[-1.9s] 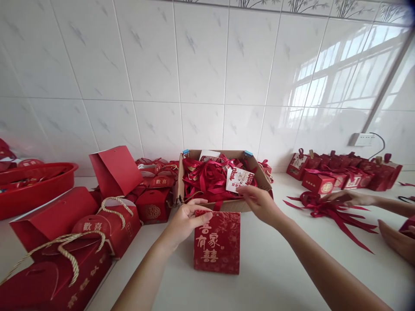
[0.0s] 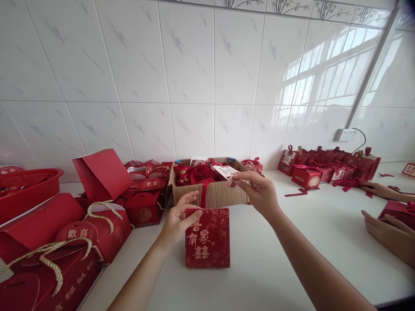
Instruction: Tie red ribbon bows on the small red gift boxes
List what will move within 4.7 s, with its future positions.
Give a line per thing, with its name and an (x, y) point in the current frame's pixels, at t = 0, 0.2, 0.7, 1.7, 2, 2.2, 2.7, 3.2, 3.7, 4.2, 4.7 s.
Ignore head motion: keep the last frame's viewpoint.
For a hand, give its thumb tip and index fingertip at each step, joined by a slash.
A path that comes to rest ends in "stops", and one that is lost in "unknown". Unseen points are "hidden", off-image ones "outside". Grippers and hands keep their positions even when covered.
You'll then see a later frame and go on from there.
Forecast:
red floral gift pouch box with gold characters: (208, 238) (209, 230) (213, 235) (214, 234) (215, 234) (216, 232) (216, 232) (220, 234) stops
short red ribbon: hidden (243, 209) (219, 225) (214, 264) (217, 266) (217, 269) (217, 237) (218, 234) stops
left hand: (201, 211)/(203, 212) (202, 208)/(204, 208) (211, 217)/(212, 216) (217, 234)/(222, 222) (216, 230)/(221, 231) (217, 230)/(220, 234) (211, 220)/(209, 201) (216, 221)/(216, 217) (216, 222)/(215, 219) (216, 221)/(215, 218) (218, 227)/(219, 223)
right hand: (237, 180)/(232, 180) (246, 194)/(243, 189) (223, 221)/(215, 225) (225, 231)/(224, 227) (224, 235)/(224, 231) (223, 237)/(222, 234) (224, 227)/(222, 223) (227, 221)/(225, 222) (228, 222)/(227, 224) (230, 222)/(229, 223) (231, 222)/(230, 226)

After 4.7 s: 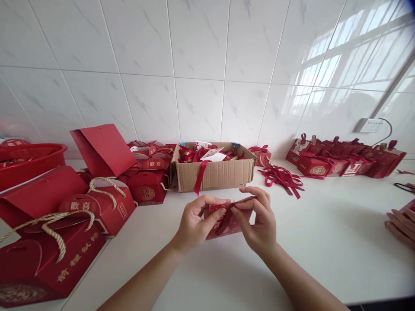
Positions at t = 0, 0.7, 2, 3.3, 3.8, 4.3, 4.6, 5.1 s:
red floral gift pouch box with gold characters: (226, 219) (229, 215) (247, 250) (245, 200) (246, 198) (240, 197) stops
short red ribbon: (226, 217) hidden hidden (225, 185) (234, 198) (234, 203) stops
left hand: (224, 210)/(224, 206) (229, 219)/(218, 206) (255, 214)/(254, 223) (211, 179)/(208, 178) (241, 187)/(243, 189) (235, 199)/(243, 192) (237, 195)/(243, 193) (239, 197)/(244, 196)
right hand: (238, 207)/(237, 210) (235, 215)/(246, 218) (257, 231)/(266, 218) (247, 194)/(257, 197) (242, 200)/(252, 204) (243, 201)/(251, 205) (241, 202)/(251, 206) (241, 204)/(250, 208)

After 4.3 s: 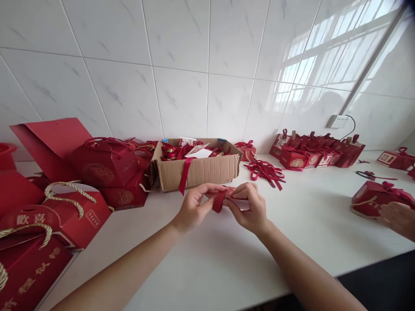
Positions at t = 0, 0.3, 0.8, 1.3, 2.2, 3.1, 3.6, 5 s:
red floral gift pouch box with gold characters: (224, 195) (228, 195) (228, 195) (229, 196) (226, 201) (224, 200) (223, 188) (347, 158)
short red ribbon: (219, 201) (217, 199) (218, 200) (217, 200) (221, 206) (223, 198) (225, 164) hidden
bunch of red ribbons: (265, 171) (265, 171) (265, 171) (265, 171) (265, 171) (265, 171) (265, 171) (256, 163)
left hand: (220, 197)/(227, 190) (221, 194)/(228, 190) (223, 195)/(229, 194) (222, 195)/(226, 195) (223, 205)/(225, 200) (220, 198)/(222, 185) (221, 205)/(217, 180) unknown
right hand: (227, 199)/(235, 202) (226, 200)/(235, 203) (225, 202)/(235, 205) (225, 203)/(235, 205) (227, 200)/(237, 203) (232, 194)/(242, 191) (227, 193)/(238, 176) (256, 166)/(258, 164)

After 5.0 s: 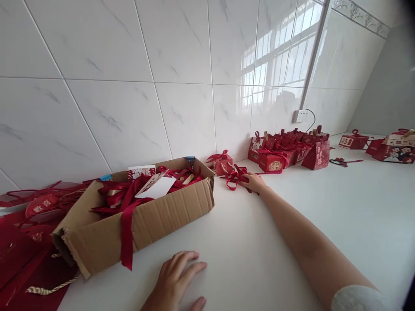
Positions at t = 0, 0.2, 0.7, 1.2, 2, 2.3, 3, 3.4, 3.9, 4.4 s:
bunch of red ribbons: (237, 177) (242, 186) (251, 179) (191, 101) (180, 176) stops
small red gift box with red cord handles: outside outside outside outside outside outside outside (171, 310) outside outside
right hand: (238, 182)/(240, 178) (241, 188)/(242, 184) (251, 172)/(250, 171) (171, 135)/(165, 146) (206, 245)/(201, 236) (208, 245)/(202, 233) (209, 246)/(204, 234) (209, 246)/(203, 234) (205, 247)/(202, 236) (206, 250)/(202, 236)

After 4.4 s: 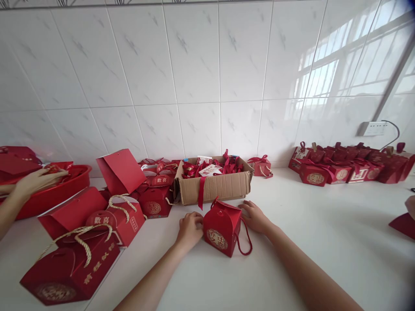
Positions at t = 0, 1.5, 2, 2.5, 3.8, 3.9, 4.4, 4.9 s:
small red gift box with red cord handles: (222, 229) (222, 229) (222, 229) (228, 236) (236, 264) stops
long red ribbon: (201, 193) (225, 237) (241, 267) (265, 310) (281, 287) (280, 284) (279, 280) (280, 306)
left hand: (206, 222)/(207, 223) (220, 283)/(218, 292) (207, 214)/(205, 217) (226, 231)/(222, 239) (243, 268)/(238, 285) (244, 269)/(239, 285) (244, 272)/(242, 287) (234, 233)/(235, 230)
right hand: (240, 213)/(238, 206) (247, 298)/(227, 263) unknown

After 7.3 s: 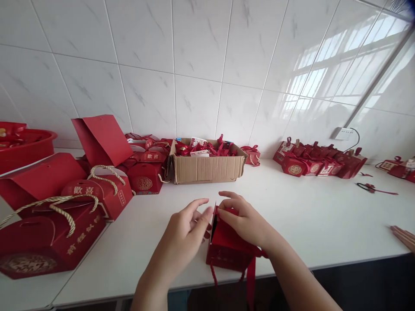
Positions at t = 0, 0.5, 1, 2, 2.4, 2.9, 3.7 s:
small red gift box with red cord handles: (230, 240) (231, 240) (232, 237) (232, 237) (232, 237) (234, 235) (247, 239)
long red ribbon: (253, 259) (254, 255) (203, 213) (237, 225) (239, 223) (235, 217) (247, 210)
left hand: (212, 210)/(211, 202) (217, 206)/(216, 218) (151, 207)/(146, 208) (215, 215)/(202, 229) (217, 214)/(207, 228) (215, 243)/(214, 253) (208, 173)/(211, 176)
right hand: (220, 209)/(219, 222) (225, 210)/(226, 221) (255, 208)/(247, 206) (259, 223)/(264, 239) (263, 223)/(266, 236) (264, 243)/(255, 255) (299, 188)/(288, 187)

